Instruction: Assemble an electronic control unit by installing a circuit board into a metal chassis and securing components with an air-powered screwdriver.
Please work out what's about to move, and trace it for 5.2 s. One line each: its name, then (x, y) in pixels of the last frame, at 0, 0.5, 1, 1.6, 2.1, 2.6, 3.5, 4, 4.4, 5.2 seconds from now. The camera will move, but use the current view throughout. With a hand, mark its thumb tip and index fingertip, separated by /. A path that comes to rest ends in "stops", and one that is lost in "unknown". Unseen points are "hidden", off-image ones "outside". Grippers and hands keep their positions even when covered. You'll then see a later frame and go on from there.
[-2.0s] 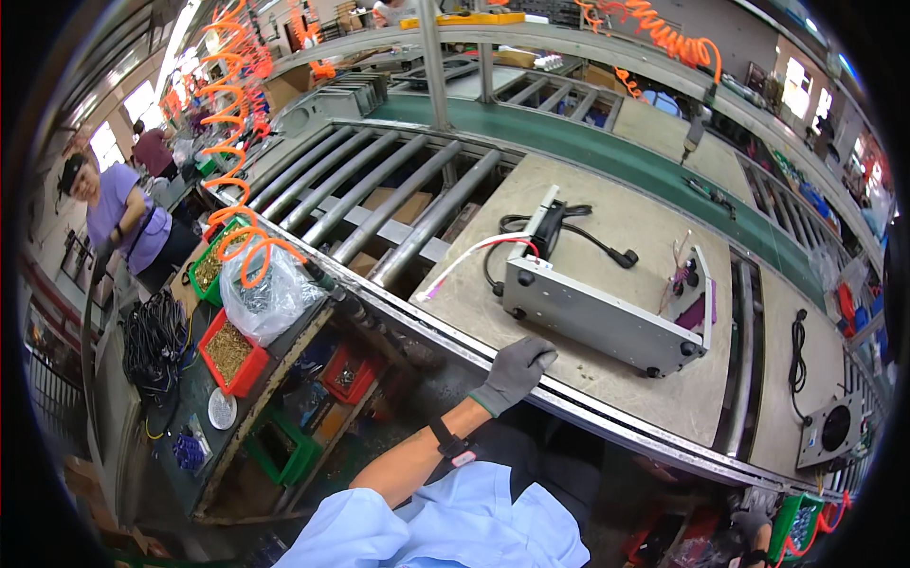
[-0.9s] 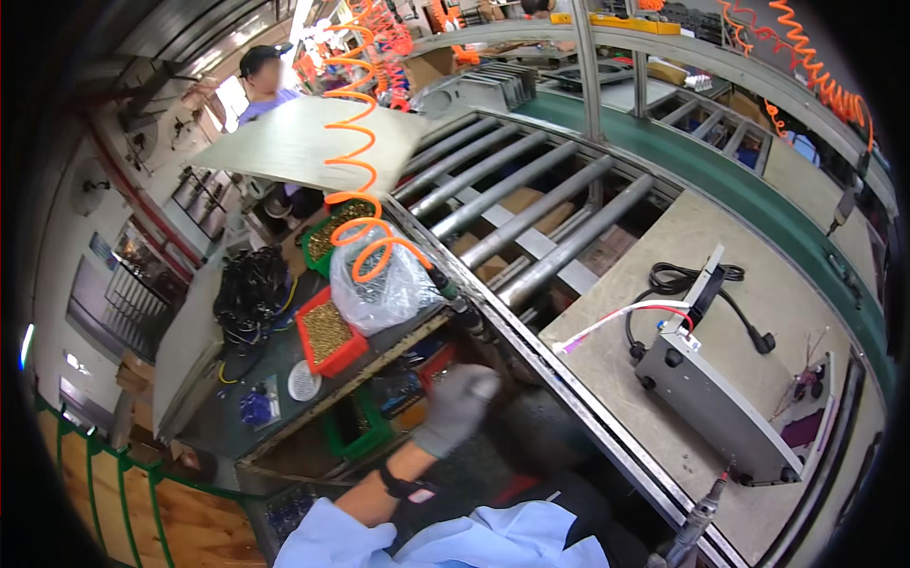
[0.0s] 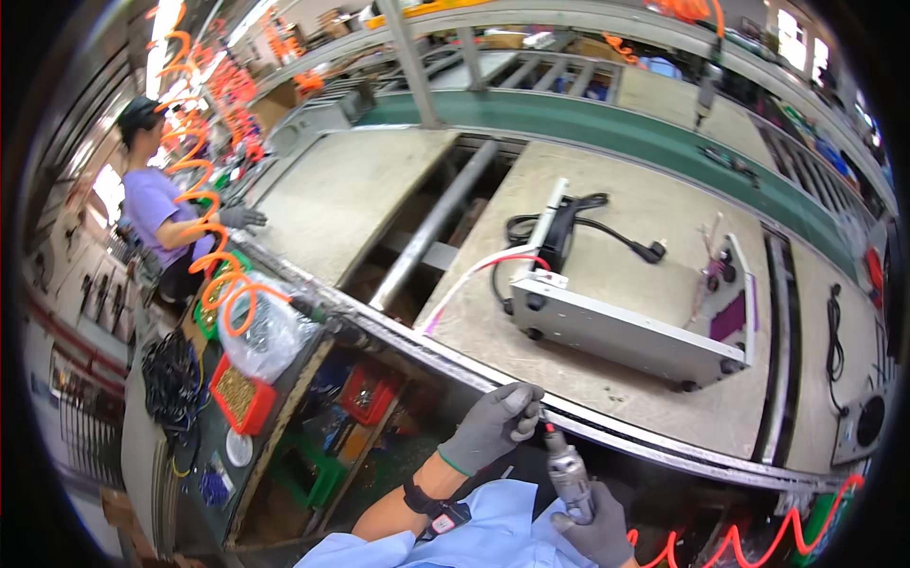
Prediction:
silver air-powered screwdriver: (567, 476) (563, 476) (579, 457) (583, 464) (585, 464) (590, 462) (630, 470) (639, 475) (642, 454) (636, 445)
left hand: (521, 388)/(542, 394) (529, 402)/(541, 409) (354, 368)/(359, 362) (257, 329)/(255, 328) (254, 324)/(255, 326) (248, 320)/(250, 322) (583, 383)/(587, 374) (563, 363)/(568, 356) (639, 295)/(639, 295) (674, 329)/(665, 331)
right hand: (555, 518)/(576, 496) (557, 520)/(562, 494) (565, 498)/(584, 460) (569, 504)/(591, 466) (574, 503)/(594, 466) (578, 504)/(599, 467) (603, 508)/(630, 481) (608, 510)/(630, 491) (610, 492)/(623, 485) (601, 479)/(615, 474)

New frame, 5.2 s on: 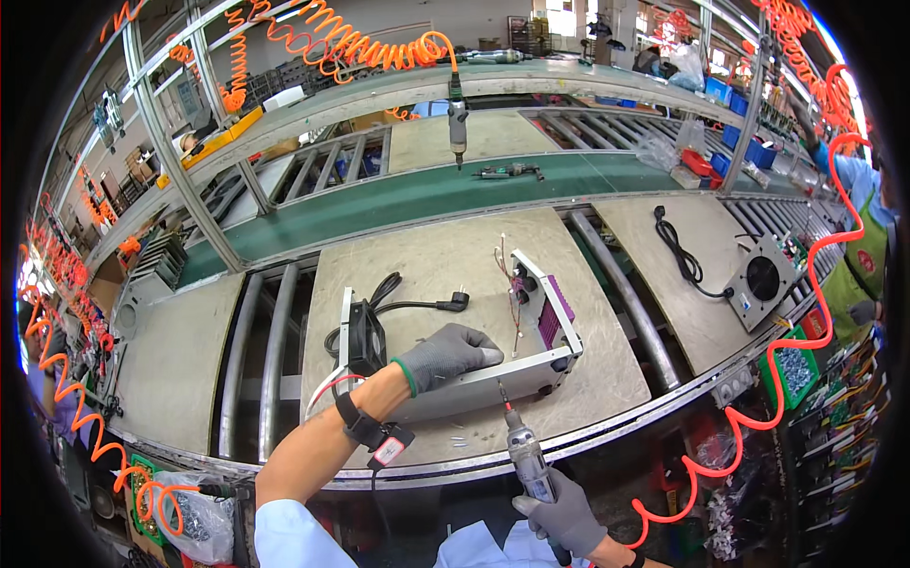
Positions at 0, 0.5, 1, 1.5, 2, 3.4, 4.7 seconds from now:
silver air-powered screwdriver: (528, 461) (520, 463) (521, 464) (551, 467) (545, 485) (530, 472) (519, 476)
left hand: (501, 359)/(496, 363) (501, 366)/(499, 369) (504, 364)/(492, 373) (497, 378)/(492, 363) (489, 426)/(491, 420) (446, 435)/(461, 419) (498, 399)/(491, 405)
right hand: (516, 502)/(529, 490) (513, 499)/(519, 492) (520, 485)/(518, 495) (544, 501)/(550, 494) (541, 523)/(547, 507) (527, 504)/(531, 497) (516, 505)/(517, 489)

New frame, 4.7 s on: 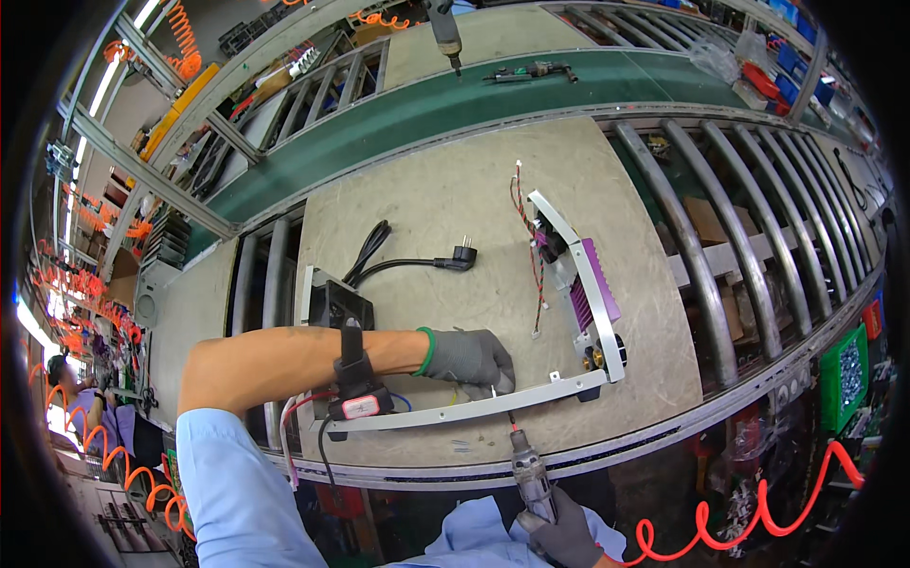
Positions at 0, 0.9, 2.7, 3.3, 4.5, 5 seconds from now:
silver air-powered screwdriver: (532, 480) (528, 480) (518, 516) (527, 498) (457, 490) (457, 495)
left hand: (512, 391)/(505, 393) (510, 394)/(494, 394) (457, 462)/(468, 464) (469, 438)/(469, 428) (422, 382)/(418, 381) (421, 382)/(410, 382)
right hand: (521, 517)/(529, 492) (517, 508)/(522, 495) (521, 555)/(531, 521) (521, 537)/(534, 510) (455, 530)/(463, 524) (451, 526)/(459, 520)

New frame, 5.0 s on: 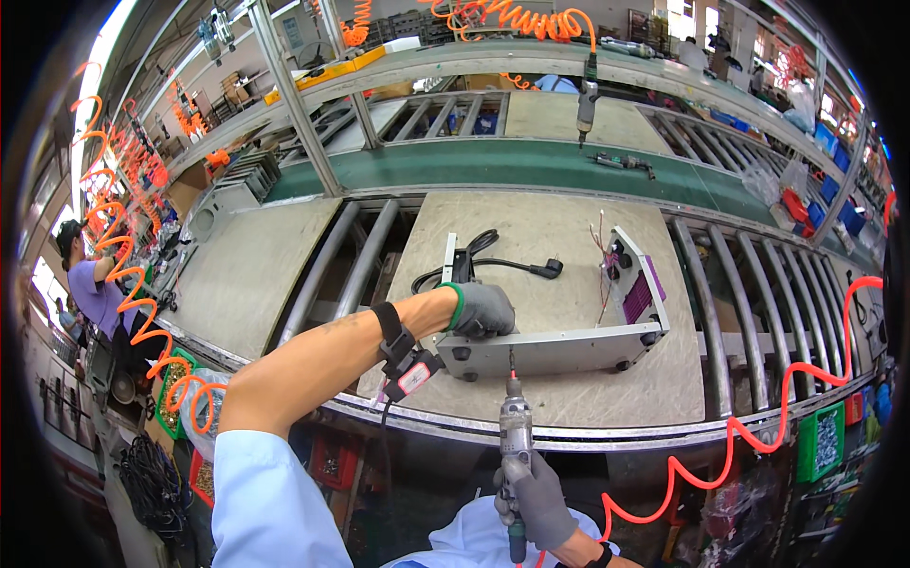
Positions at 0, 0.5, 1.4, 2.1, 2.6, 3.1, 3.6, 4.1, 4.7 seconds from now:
silver air-powered screwdriver: (516, 436) (565, 463) (541, 485) (554, 465) (522, 446) (514, 445) (514, 445) (527, 462) (522, 479)
left hand: (509, 341)/(497, 342) (545, 394)/(545, 384) (516, 413)/(514, 421) (521, 413)/(526, 399) (491, 343)/(491, 339) (505, 327)/(500, 331) (492, 355)/(491, 353) (506, 394)/(506, 401) (494, 400)/(500, 408)
right hand: (506, 462)/(505, 467) (550, 493)/(557, 487) (535, 518)/(546, 496) (540, 499)/(549, 483) (512, 474)/(517, 468) (501, 474)/(506, 470) (503, 475)/(507, 471) (516, 500)/(527, 477) (519, 517)/(521, 504)

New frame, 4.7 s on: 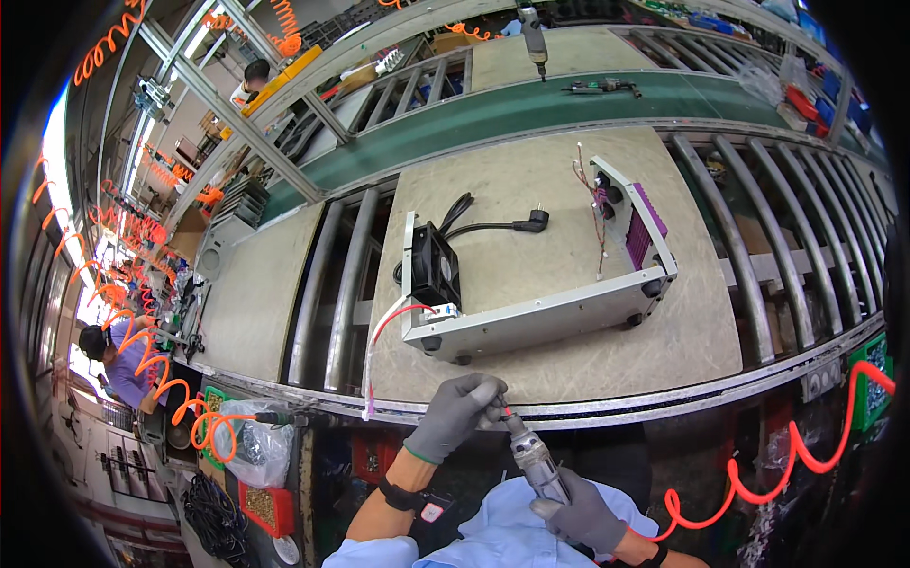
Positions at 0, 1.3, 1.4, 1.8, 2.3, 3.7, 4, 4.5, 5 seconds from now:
silver air-powered screwdriver: (536, 464) (529, 427) (527, 425) (523, 427) (521, 428) (601, 470) (724, 474) hidden hidden
grey metal chassis with fan and power cord: (537, 312) (537, 312) (537, 312) (537, 312) (537, 312) (543, 306) (549, 298) (534, 317) (547, 331)
left hand: (492, 383)/(503, 389) (488, 265)/(486, 269) (496, 265)/(493, 272) (478, 329)/(493, 327) (493, 339)/(492, 336) (557, 320)/(535, 300) (538, 312)/(526, 302) (544, 369)/(541, 353) (559, 380)/(556, 363)
right hand: (533, 507)/(540, 489) (516, 460)/(526, 453) (513, 459)/(524, 454) (509, 461)/(518, 459) (510, 461)/(517, 461) (605, 515)/(613, 478) (735, 501)/(741, 476) (811, 406)/(819, 391) (789, 386)/(801, 377)

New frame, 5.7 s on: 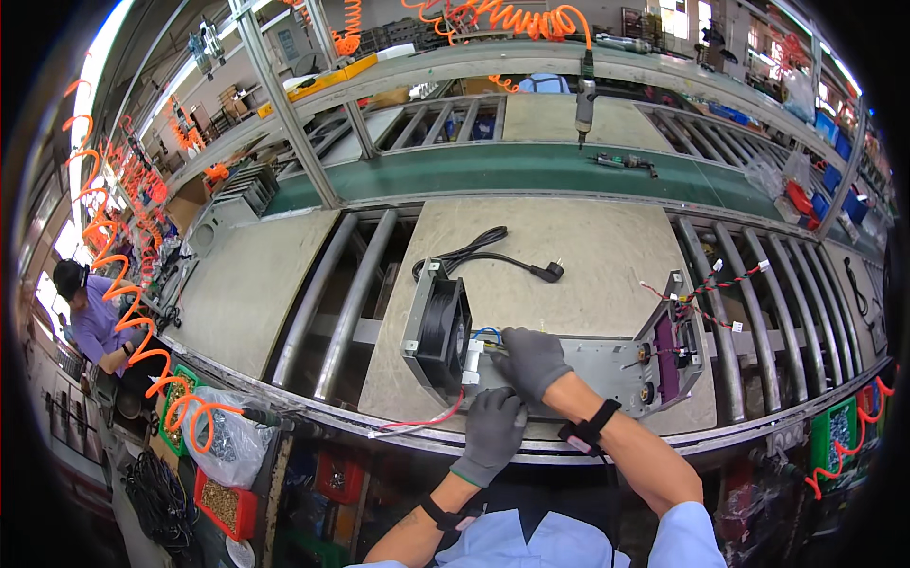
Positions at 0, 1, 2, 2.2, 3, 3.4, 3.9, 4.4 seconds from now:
grey metal chassis with fan and power cord: (552, 372) (552, 372) (568, 374) (574, 374) (576, 339) (572, 379) (571, 375) (576, 371)
green circuit board with blue capacitors: hidden hidden hidden hidden outside outside (458, 493) (583, 371)
left hand: (524, 409)/(519, 401) (529, 362)/(516, 355) (499, 435)/(502, 421) (486, 439)/(486, 423) (281, 553)/(273, 549) outside (440, 511)/(414, 454) (559, 383)/(570, 333)
right hand: (497, 354)/(509, 348) (550, 389)/(552, 405) (567, 366)/(573, 363) (568, 331)/(573, 334) (590, 324)/(588, 296) (592, 372)/(592, 347) (614, 416)/(624, 390) (611, 423)/(616, 405)

